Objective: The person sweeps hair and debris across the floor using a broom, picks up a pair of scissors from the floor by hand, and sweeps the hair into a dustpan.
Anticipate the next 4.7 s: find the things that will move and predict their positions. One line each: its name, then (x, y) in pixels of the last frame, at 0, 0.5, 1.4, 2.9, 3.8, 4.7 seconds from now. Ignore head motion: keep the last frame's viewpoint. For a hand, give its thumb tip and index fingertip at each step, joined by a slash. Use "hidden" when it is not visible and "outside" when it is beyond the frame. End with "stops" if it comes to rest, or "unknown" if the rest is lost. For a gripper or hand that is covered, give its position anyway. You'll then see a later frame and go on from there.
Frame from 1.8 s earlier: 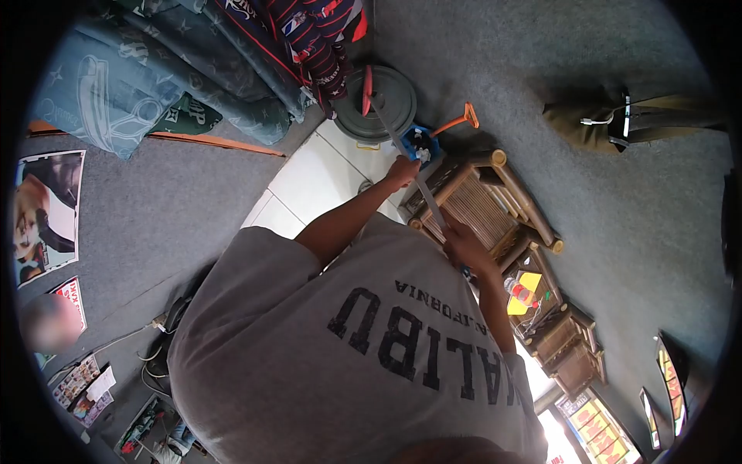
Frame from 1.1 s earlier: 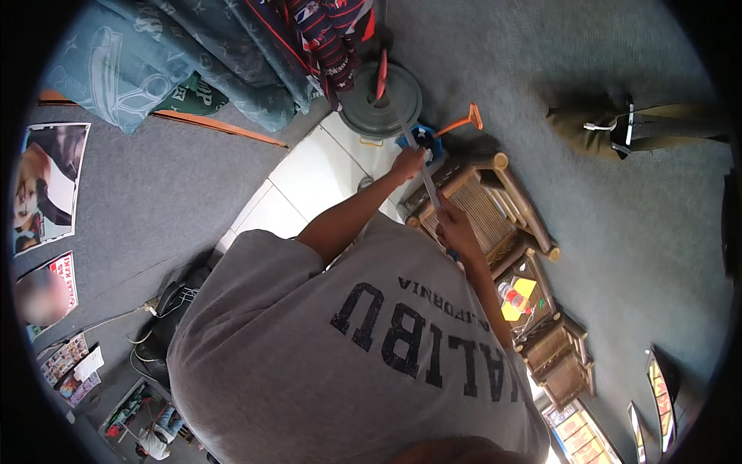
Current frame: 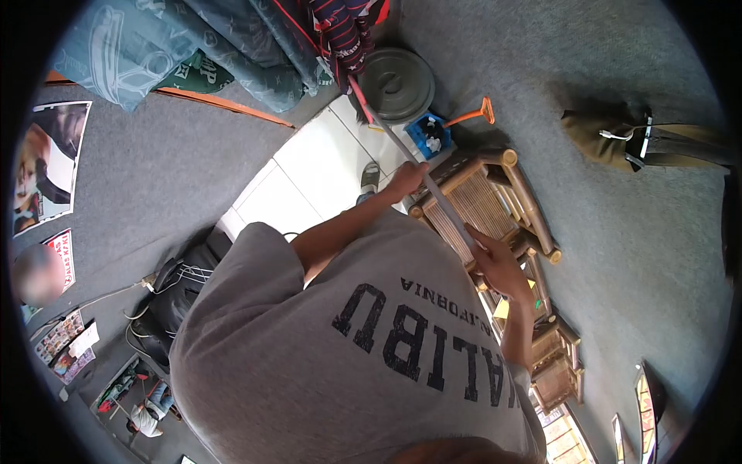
red broom with gray handle: (415, 166) (425, 165) (450, 183) (429, 171) (429, 124) (450, 132)
left hand: (426, 163)/(419, 177) (432, 168)/(427, 172) (458, 193)/(455, 190) (370, 187)/(362, 184) (361, 192)/(354, 190) (358, 196)/(351, 194)
right hand: (475, 243)/(468, 222) (486, 270)/(481, 244) (484, 288)/(487, 264) (470, 263)/(469, 243) (446, 177)/(450, 161) (466, 204)/(469, 187)

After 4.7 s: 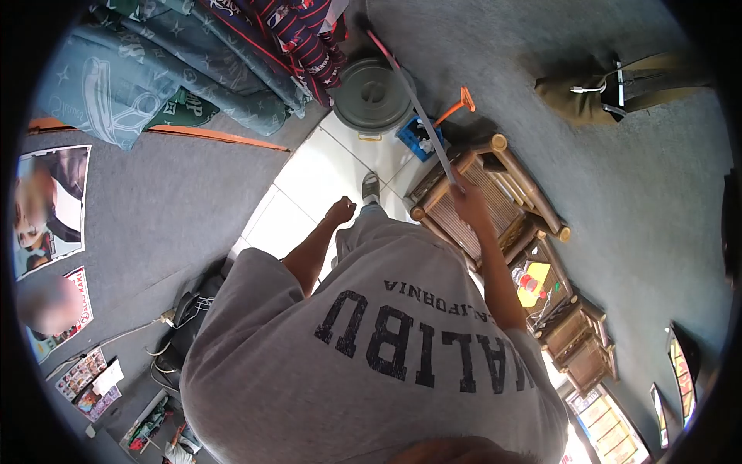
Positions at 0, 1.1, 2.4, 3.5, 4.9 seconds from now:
red broom with gray handle: (427, 124) (420, 150) (421, 180) (422, 168) (428, 168)
left hand: (355, 204)/(349, 204) (365, 197)/(361, 196) (368, 193)/(363, 193) (414, 166)/(404, 142) (416, 153)/(403, 161)
right hand: (456, 191)/(456, 173) (463, 218)/(458, 200) (491, 279)/(487, 263) (501, 254)/(480, 241) (553, 210)/(530, 225)

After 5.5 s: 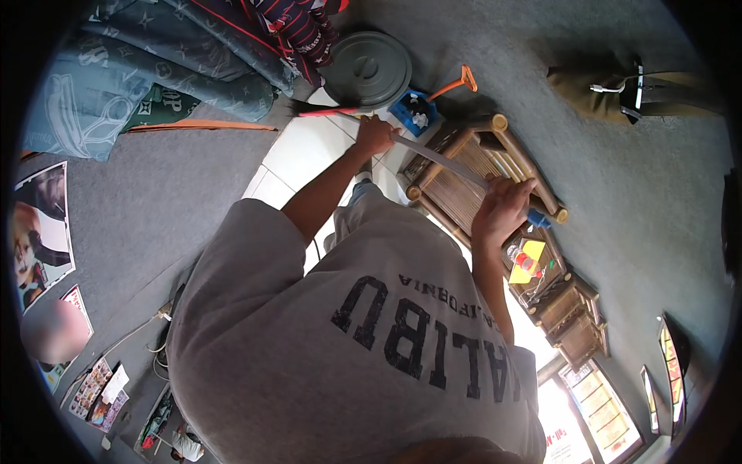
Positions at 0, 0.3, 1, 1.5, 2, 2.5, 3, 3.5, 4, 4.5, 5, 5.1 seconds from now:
red broom with gray handle: (415, 147) (445, 168) (448, 147) (419, 159) (399, 159) (430, 171) (437, 180) (394, 154) (422, 115) (438, 115) (446, 135) (444, 149)
left hand: (402, 133)/(389, 137) (434, 154)/(423, 154) (453, 123)/(438, 126) (412, 132)/(399, 136) (377, 141)/(366, 146) (415, 161)/(408, 159) (418, 166)/(411, 165) (385, 133)/(377, 130) (364, 151)/(357, 130) (371, 155)/(367, 135) (376, 169)/(373, 151) (380, 164)/(377, 147)
right hand: (538, 186)/(515, 201) (558, 233)/(531, 248) (489, 241)/(483, 251) (514, 219)/(482, 228) (516, 177)/(495, 201) (561, 222)/(530, 235) (553, 232)/(522, 241) (460, 230)/(456, 201) (468, 178)/(462, 161) (472, 182)/(469, 167) (484, 226)/(483, 213) (481, 238)/(480, 224)

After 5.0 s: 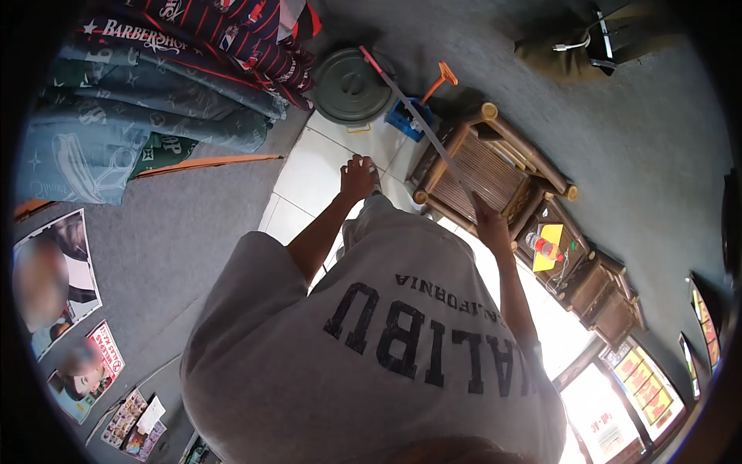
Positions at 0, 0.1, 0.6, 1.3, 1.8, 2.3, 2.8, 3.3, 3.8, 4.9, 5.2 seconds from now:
red broom with gray handle: (429, 132) (430, 146) (436, 133) (417, 175) (401, 119) (390, 106) (392, 163) (425, 162) (424, 195) (381, 176) (361, 175)
left hand: (373, 178)/(367, 162) (376, 173)/(370, 157) (371, 185)/(364, 172) (365, 187)/(356, 178) (356, 194)/(348, 185) (352, 201)/(343, 193) (350, 196)/(342, 189) (357, 189)/(349, 182) (351, 200)/(343, 192) (310, 242)/(304, 239) (333, 234)/(326, 229)
right hand: (483, 214)/(481, 202) (482, 227)/(479, 214) (481, 200)/(477, 183) (487, 242)/(480, 225) (439, 164)/(434, 143) (442, 155)/(434, 138) (477, 198)/(464, 184) (484, 221)/(475, 204) (506, 240)/(499, 228) (406, 196)/(401, 185) (384, 186)/(381, 186)

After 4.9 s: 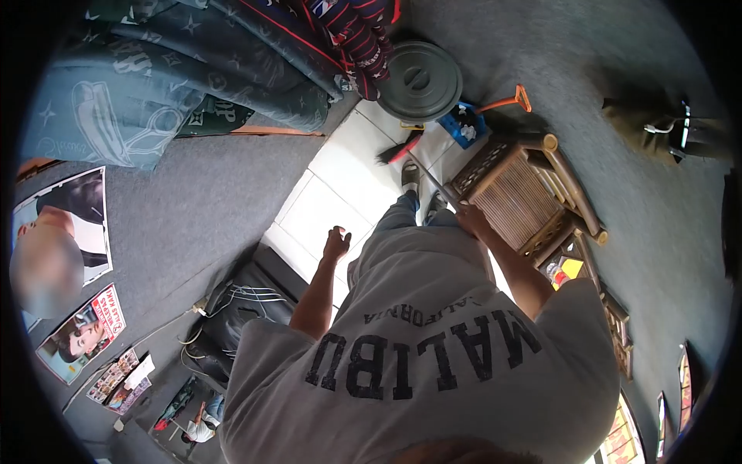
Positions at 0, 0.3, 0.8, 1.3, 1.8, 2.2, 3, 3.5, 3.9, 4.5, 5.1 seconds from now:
red broom with gray handle: (438, 186) (419, 179) (476, 204) (463, 182) (450, 174) (445, 190) (448, 192) (452, 147) (441, 106) (432, 117) (438, 136)
gray-green lidded trash bin: (417, 80) (417, 80) (417, 80) (417, 80) (417, 80) (421, 82) (392, 95) (372, 133) (370, 140) stops
small scissors: hidden hidden hidden hidden hidden hidden hidden hidden hidden (424, 80) (423, 106)
left hand: (349, 234)/(342, 230) (377, 233)/(370, 226) (376, 250)/(368, 248) (396, 175)/(391, 172) (422, 126)/(418, 133) (418, 116)/(425, 126) (376, 126)/(374, 128) (361, 161)/(361, 165) (351, 171)/(345, 182) (367, 182)/(360, 180) (370, 173)/(366, 173)
right hand: (459, 211)/(456, 199) (440, 197)/(435, 194) (501, 237)/(498, 231) (480, 229)/(480, 218) (455, 227)/(458, 214) (449, 253)/(452, 243) (441, 249)/(446, 240) (471, 209)/(473, 200) (459, 141)/(457, 136) (450, 162)/(450, 157) (453, 184)/(453, 175)

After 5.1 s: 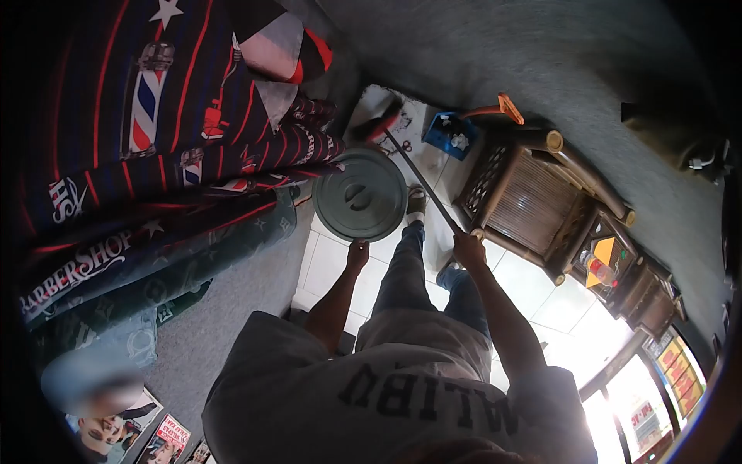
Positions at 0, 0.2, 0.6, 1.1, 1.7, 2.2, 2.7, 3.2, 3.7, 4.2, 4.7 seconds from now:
red broom with gray handle: (425, 186) (423, 159) (438, 182) (444, 193) (427, 165) (431, 170) (441, 180) (443, 182) (425, 178) (414, 149) (417, 141)
left hand: (368, 241)/(364, 240) (374, 239)/(371, 236) (389, 281)/(385, 278) (365, 272)/(365, 269) (358, 296)/(360, 295) (359, 283)/(360, 278) (360, 278)/(362, 274) (365, 275)/(367, 273) (361, 279)/(362, 279) (395, 241)/(391, 236) (402, 185)/(401, 171)
right hand: (457, 238)/(455, 224) (449, 200)/(447, 193) (464, 235)/(462, 227) (468, 239)/(464, 222) (447, 195)/(441, 181) (449, 199)/(444, 190) (465, 232)/(462, 219) (458, 221)/(454, 214) (445, 206)/(439, 200) (441, 184)/(436, 171) (455, 166)/(451, 159)

